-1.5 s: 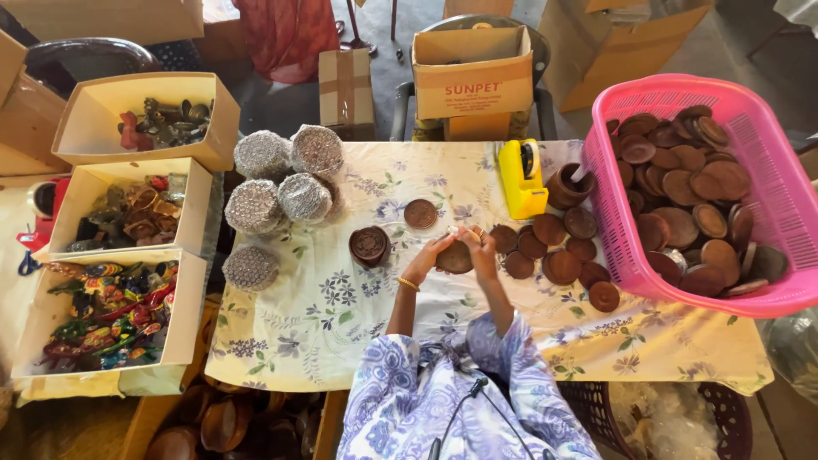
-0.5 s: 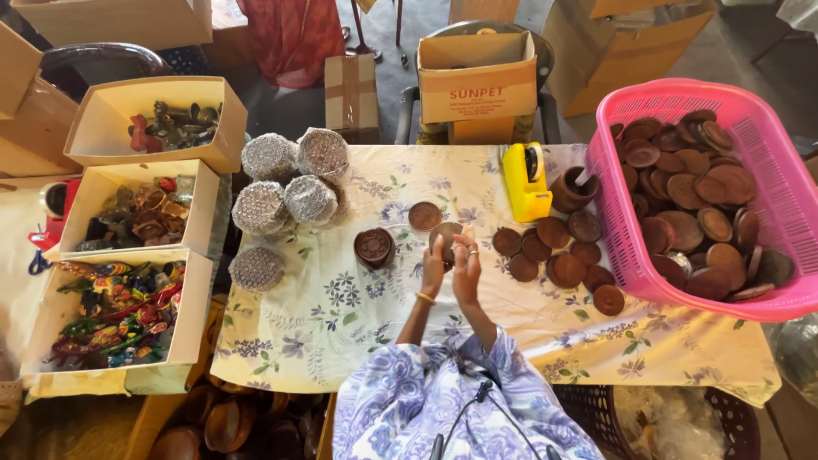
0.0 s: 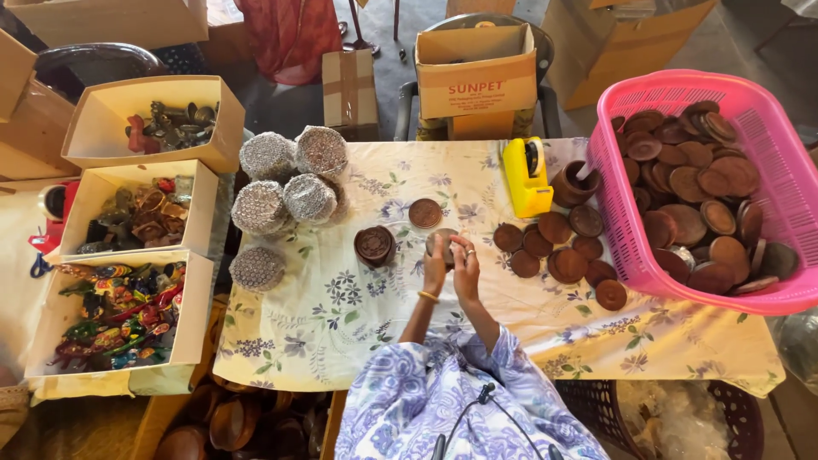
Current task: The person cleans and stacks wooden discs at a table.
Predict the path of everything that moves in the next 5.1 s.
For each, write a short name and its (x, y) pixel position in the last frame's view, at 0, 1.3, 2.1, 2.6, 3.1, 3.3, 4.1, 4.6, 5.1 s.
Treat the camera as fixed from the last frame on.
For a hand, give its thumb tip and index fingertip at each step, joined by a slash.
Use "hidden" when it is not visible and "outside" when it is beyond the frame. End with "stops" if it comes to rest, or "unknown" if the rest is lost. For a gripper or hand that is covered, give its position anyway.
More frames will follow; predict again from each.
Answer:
round brown wooden disc: (444, 247) (451, 248) (440, 258) (433, 255) (438, 256) (435, 261) (439, 271) (450, 254) (444, 264)
left hand: (439, 237)/(450, 241) (437, 238)/(450, 232) (430, 239)/(453, 245) (415, 236)/(442, 241) (420, 237)/(445, 239) (420, 236)/(449, 245) (435, 247)/(435, 266) (421, 237)/(445, 237) (449, 242)/(442, 249)
right hand: (457, 247)/(451, 241) (443, 257)/(451, 233) (440, 255)/(437, 234) (441, 261)/(437, 239) (434, 264)/(434, 240) (438, 259)/(444, 232) (442, 252)/(439, 247) (432, 267)/(436, 240) (455, 248)/(452, 245)

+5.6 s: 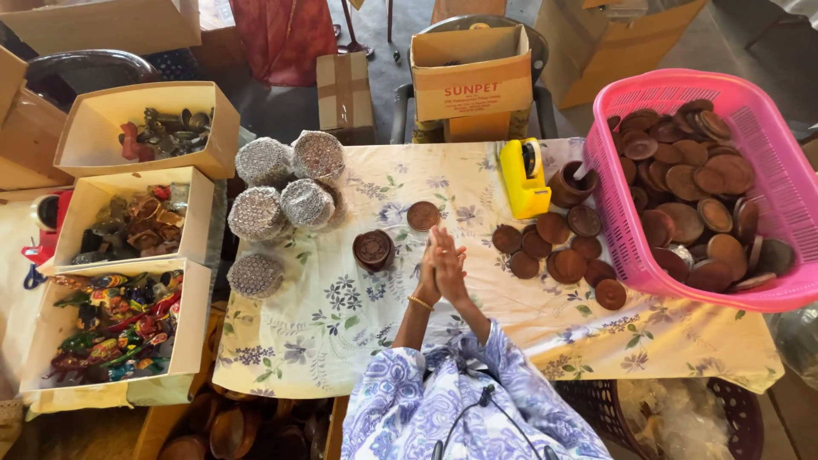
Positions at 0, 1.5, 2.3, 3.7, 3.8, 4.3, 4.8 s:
round brown wooden disc: hidden (439, 268) (441, 271) (453, 272) (450, 272) (445, 251) (451, 256)
small whitish cleaning pad: hidden hidden (440, 250) hidden hidden hidden (463, 254)
left hand: (428, 242)/(453, 236) (432, 238)/(451, 235) (421, 240)/(441, 258) (446, 254)/(454, 272) (439, 253)/(451, 286) (437, 241)/(445, 260) (443, 246)/(454, 263)
right hand: (439, 248)/(440, 226) (443, 251)/(443, 233) (448, 255)/(443, 235) (466, 257)/(451, 253) (462, 261)/(448, 261) (459, 254)/(455, 237) (466, 254)/(458, 240)

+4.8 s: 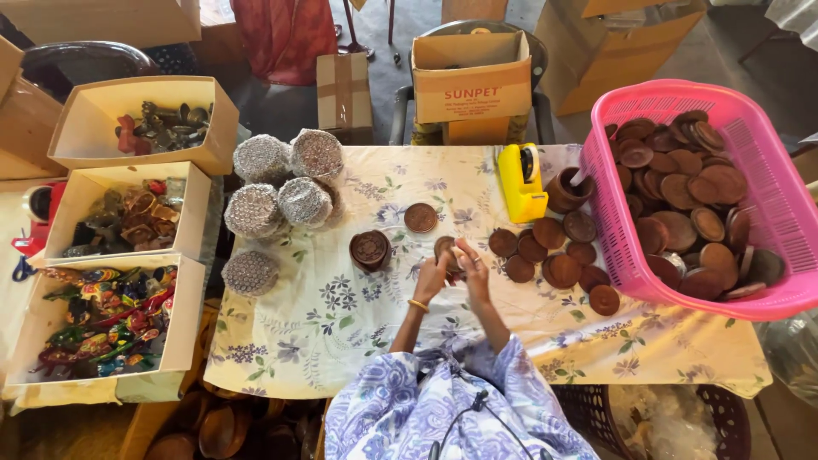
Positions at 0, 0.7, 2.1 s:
round brown wooden disc: (447, 257) (452, 275) (367, 248)
small whitish cleaning pad: (460, 256) (456, 269) (466, 281)
left hand: (440, 247)/(451, 264) (441, 256)/(455, 270) (384, 251)/(396, 250)
right hand: (463, 256)/(456, 241) (466, 259)/(451, 253) (462, 279)/(458, 267)

